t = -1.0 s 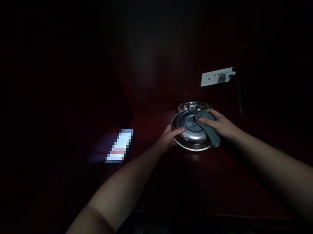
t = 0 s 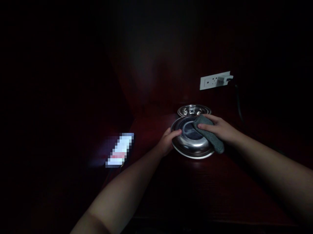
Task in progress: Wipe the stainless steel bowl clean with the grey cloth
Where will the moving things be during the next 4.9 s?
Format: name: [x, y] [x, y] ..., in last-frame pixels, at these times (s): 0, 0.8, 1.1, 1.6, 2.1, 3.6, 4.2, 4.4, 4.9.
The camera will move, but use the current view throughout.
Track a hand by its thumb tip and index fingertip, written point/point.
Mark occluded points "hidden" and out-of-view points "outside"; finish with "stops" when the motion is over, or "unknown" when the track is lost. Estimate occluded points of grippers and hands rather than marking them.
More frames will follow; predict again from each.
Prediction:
stainless steel bowl: [193, 136] [194, 137] [193, 137] [193, 139] [193, 129] [193, 135] [196, 141] stops
right hand: [197, 125]/[196, 118] [197, 125]/[198, 116] [197, 125]/[197, 119] [197, 126]/[197, 119] [200, 119]/[206, 112] [199, 123]/[200, 119] [199, 126]/[199, 123] [199, 127]/[199, 123] [198, 124]/[198, 120]

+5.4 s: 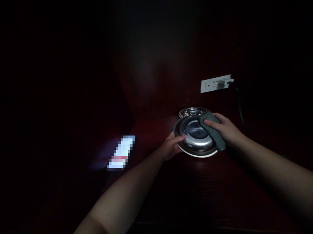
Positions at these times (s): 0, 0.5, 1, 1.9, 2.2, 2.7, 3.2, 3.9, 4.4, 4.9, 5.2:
stainless steel bowl: [197, 135] [196, 137] [196, 141] [197, 142] [197, 142] [198, 143] [198, 144] [196, 136] stops
left hand: [185, 137]/[185, 130] [183, 133]/[184, 130] [182, 132]/[184, 132] [183, 133]/[185, 133] [183, 133]/[185, 132] [183, 133]/[186, 133] [183, 133]/[185, 133] [176, 128]/[184, 129] [187, 138]/[187, 130] stops
right hand: [204, 121]/[205, 119] [201, 124]/[203, 121] [201, 125]/[201, 123] [201, 125]/[200, 123] [201, 125]/[201, 123] [201, 125]/[200, 123] [201, 125]/[199, 123] [203, 120]/[204, 119] stops

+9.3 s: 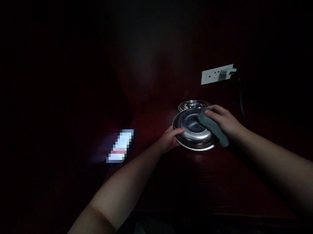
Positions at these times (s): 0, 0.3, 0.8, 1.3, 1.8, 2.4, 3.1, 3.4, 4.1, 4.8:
left hand: [185, 130]/[186, 125] [185, 130]/[186, 125] [183, 129]/[184, 126] stops

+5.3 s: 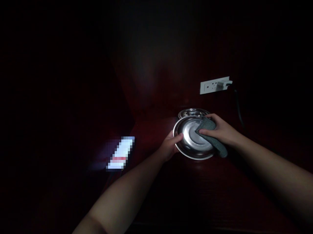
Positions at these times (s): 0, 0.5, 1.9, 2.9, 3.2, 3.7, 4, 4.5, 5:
right hand: [199, 131]/[202, 119] [200, 125]/[201, 121] [206, 118]/[207, 117] [204, 120]/[205, 118] stops

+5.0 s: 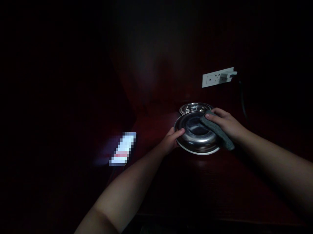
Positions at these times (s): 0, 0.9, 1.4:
stainless steel bowl: [198, 133] [196, 135] [191, 130]
grey cloth: [218, 130] [216, 132] [211, 127]
right hand: [205, 116]/[207, 118] [204, 117]/[203, 119] [212, 110]/[204, 118]

